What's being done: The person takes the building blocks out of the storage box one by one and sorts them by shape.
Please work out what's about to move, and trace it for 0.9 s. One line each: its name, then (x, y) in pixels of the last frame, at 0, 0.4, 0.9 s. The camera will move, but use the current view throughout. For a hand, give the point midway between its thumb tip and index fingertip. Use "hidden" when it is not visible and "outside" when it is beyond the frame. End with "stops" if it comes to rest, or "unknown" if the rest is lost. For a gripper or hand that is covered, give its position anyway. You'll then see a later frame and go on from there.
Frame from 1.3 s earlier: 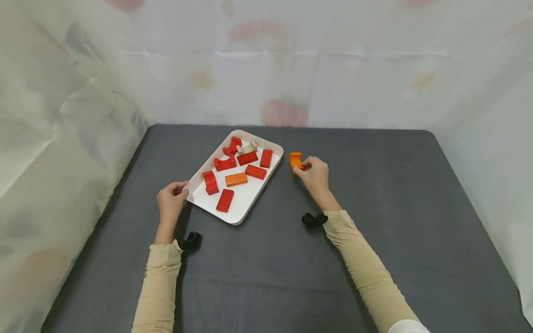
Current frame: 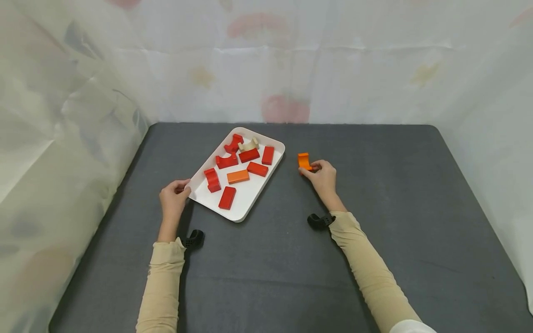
right hand: (300, 167) (296, 156) (258, 153)

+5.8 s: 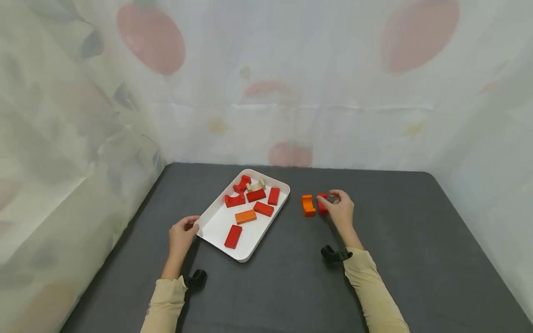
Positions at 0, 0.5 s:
right hand: (317, 196) (278, 175)

